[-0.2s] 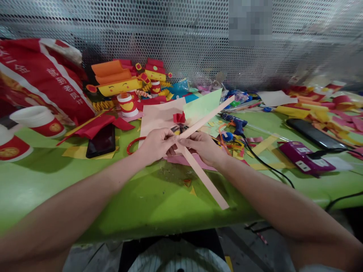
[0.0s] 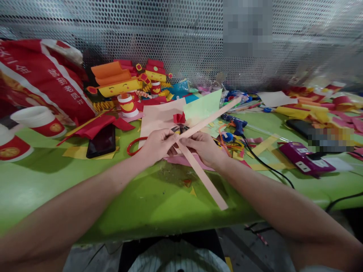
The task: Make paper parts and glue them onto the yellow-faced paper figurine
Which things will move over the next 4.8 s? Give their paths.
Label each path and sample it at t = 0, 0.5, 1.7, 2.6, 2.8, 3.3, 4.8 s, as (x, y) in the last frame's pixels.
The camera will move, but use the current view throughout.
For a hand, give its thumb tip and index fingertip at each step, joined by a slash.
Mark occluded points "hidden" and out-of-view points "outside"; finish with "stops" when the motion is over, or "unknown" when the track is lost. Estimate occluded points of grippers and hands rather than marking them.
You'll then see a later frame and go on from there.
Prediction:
pale pink paper strips joined in a V: (180, 141) (180, 138) (179, 146) (181, 148) (181, 148) (181, 148) (178, 145)
left hand: (178, 138)/(177, 143) (178, 138)/(177, 144) (181, 148)/(179, 149) (182, 147)/(183, 152) (182, 147)/(183, 154) (182, 150)/(182, 154) (178, 153)/(183, 153)
right hand: (178, 140)/(177, 142) (181, 136)/(180, 143) (177, 147)/(181, 146) (179, 144)/(182, 146) (178, 145)/(183, 147) (178, 143)/(183, 147) (176, 149)/(182, 146)

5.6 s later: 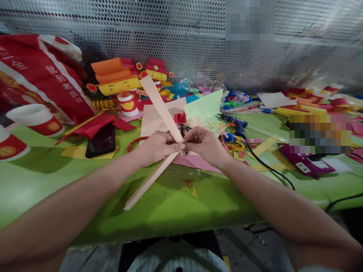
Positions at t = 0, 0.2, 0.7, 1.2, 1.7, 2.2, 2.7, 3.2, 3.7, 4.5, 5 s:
pale pink paper strips joined in a V: (181, 144) (181, 143) (181, 142) (182, 140) (181, 141) (181, 138) (177, 135) (183, 134) (184, 137) stops
left hand: (183, 149)/(184, 152) (183, 146)/(183, 152) (182, 146)/(184, 149) (183, 145)/(184, 150) (183, 145)/(183, 151) (185, 138)/(186, 145) (181, 132)/(180, 142) (186, 134)/(187, 142) (184, 141)/(186, 146) (189, 138)/(182, 144) (186, 134)/(181, 143)
right hand: (178, 147)/(187, 140) (178, 146)/(187, 140) (178, 142)/(182, 144) (180, 139)/(183, 143) (181, 137)/(184, 144) (182, 133)/(182, 139) (175, 146)/(175, 143) (181, 134)/(189, 140) (181, 138)/(185, 140) (182, 137)/(185, 140) (183, 135)/(188, 141)

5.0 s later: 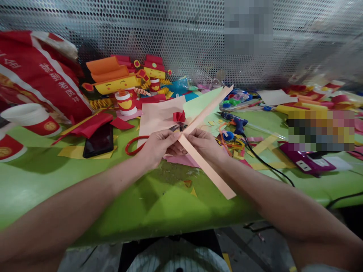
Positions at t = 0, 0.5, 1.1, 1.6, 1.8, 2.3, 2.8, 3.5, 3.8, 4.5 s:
pale pink paper strips joined in a V: (182, 138) (181, 138) (178, 140) (176, 149) (176, 148) (184, 141) (184, 140) (180, 144) (180, 146) (178, 143)
left hand: (184, 133)/(179, 142) (180, 135)/(178, 143) (177, 138)/(175, 145) (177, 152)/(176, 156) (178, 152)/(175, 157) (180, 142)/(175, 154) (182, 142)/(177, 152) (179, 144)/(175, 156) (179, 141)/(175, 155) (177, 146)/(176, 154)
right hand: (182, 135)/(186, 140) (179, 136)/(182, 143) (177, 141)/(176, 140) (174, 151)/(174, 149) (175, 151)/(174, 150) (179, 146)/(176, 149) (180, 143)/(183, 152) (176, 148)/(173, 152) (176, 150)/(174, 160) (178, 143)/(178, 144)

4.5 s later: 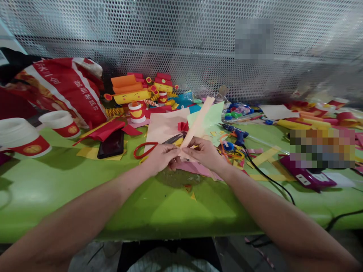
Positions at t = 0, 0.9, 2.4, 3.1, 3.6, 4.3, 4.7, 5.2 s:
right hand: (182, 149)/(182, 150) (184, 154)/(180, 149) (181, 159)/(184, 158) (180, 152)/(185, 155) (180, 152)/(184, 157) (182, 149)/(187, 159) (180, 149)/(187, 161) (180, 148)/(184, 161)

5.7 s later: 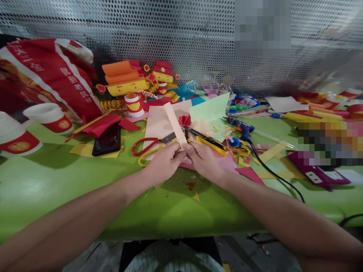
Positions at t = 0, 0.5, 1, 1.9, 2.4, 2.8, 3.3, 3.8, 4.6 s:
left hand: (185, 152)/(185, 158) (186, 151)/(183, 160) (186, 152)/(181, 160) (186, 151)/(182, 159) (190, 151)/(187, 155) (187, 157)/(188, 157) (185, 150)/(186, 151) (184, 144)/(184, 143) (183, 147)/(183, 152)
right hand: (183, 144)/(188, 157) (184, 144)/(189, 157) (184, 144)/(188, 158) (184, 146)/(185, 157) (184, 142)/(190, 156) (182, 148)/(189, 160) (186, 143)/(189, 154) (185, 149)/(180, 151) (182, 146)/(189, 148)

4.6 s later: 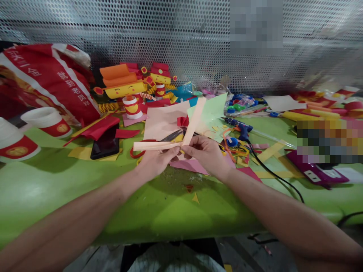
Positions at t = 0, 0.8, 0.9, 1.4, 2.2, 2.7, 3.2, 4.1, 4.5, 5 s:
right hand: (180, 148)/(187, 150) (178, 156)/(182, 151) (178, 156)/(182, 152) (181, 147)/(183, 149) stops

